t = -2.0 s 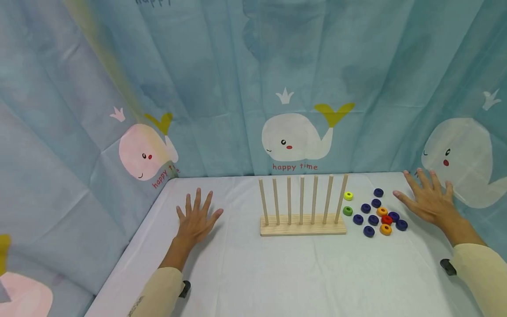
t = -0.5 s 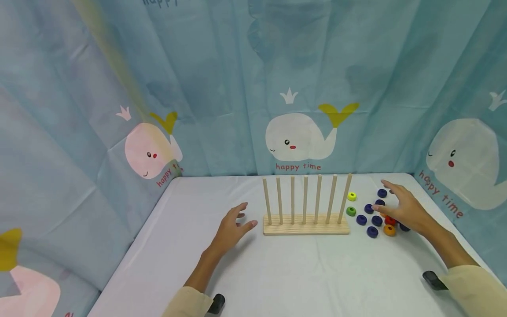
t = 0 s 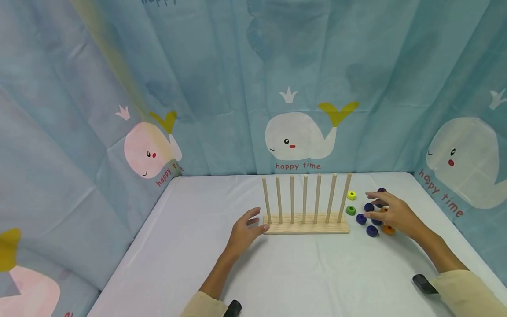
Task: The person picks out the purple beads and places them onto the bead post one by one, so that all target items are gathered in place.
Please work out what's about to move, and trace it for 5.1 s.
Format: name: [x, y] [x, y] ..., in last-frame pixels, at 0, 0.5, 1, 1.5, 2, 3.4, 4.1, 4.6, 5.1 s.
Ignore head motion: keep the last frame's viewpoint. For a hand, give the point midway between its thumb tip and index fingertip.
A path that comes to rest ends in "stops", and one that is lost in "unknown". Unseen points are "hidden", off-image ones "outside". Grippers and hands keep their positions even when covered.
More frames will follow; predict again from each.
purple bead: [361, 219] [361, 219] [361, 218] [361, 218] [366, 209] [366, 185] [352, 177] [340, 174] [326, 174]
right hand: [363, 206] [358, 213] [358, 218] [358, 220] [362, 211] [366, 188] [351, 180] [340, 177] [324, 176]

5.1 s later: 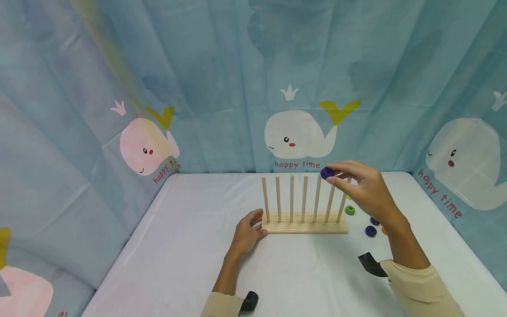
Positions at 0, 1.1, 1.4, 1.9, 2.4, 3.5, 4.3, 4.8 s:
purple bead: [327, 173] [299, 172] [294, 172] [287, 171] [279, 171] [264, 174] [268, 220] [268, 220]
right hand: [325, 175] [295, 174] [290, 173] [282, 172] [274, 172] [259, 176] [269, 175] [290, 175]

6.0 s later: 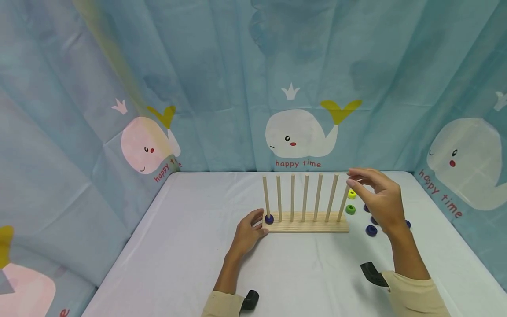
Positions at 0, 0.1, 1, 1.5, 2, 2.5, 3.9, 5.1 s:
purple bead: [367, 208] [367, 208] [367, 208] [367, 208] [367, 208] [367, 208] [360, 209] [365, 195]
right hand: [347, 179] [350, 179] [367, 181] [370, 185] [368, 192] [364, 197] [357, 208] [363, 193]

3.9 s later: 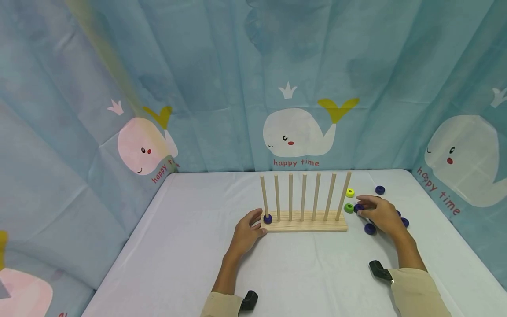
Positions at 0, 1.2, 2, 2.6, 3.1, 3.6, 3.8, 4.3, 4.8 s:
purple bead: [359, 208] [364, 193] [369, 181] [369, 178] [368, 177] [361, 176] [360, 176] [354, 172] [340, 171]
right hand: [355, 207] [361, 192] [367, 180] [369, 177] [367, 177] [359, 176] [358, 176] [354, 173] [339, 173]

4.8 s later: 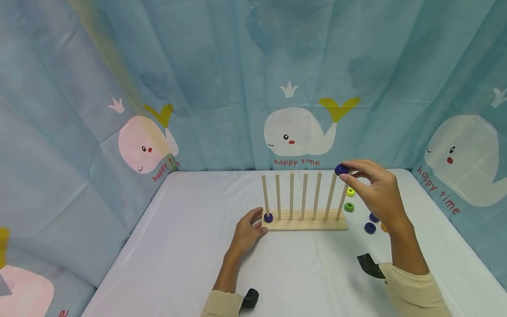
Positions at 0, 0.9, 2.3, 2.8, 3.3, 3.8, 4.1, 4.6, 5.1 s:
purple bead: [341, 170] [315, 171] [286, 170] [276, 171] [266, 173] [263, 174] [267, 213] stops
right hand: [340, 172] [312, 172] [282, 172] [271, 172] [262, 174] [259, 174] [261, 174] [277, 171] [301, 171]

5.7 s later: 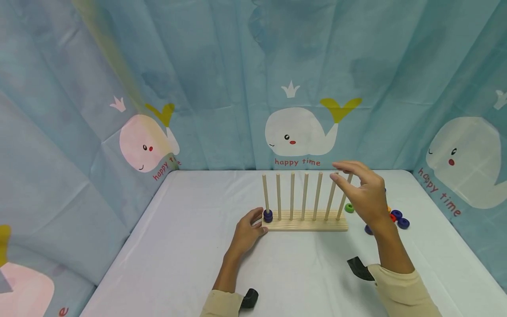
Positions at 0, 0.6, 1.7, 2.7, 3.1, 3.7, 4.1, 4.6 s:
right hand: [330, 172] [361, 169] [394, 173] [397, 196] [397, 205] [398, 210] [399, 212] [403, 205]

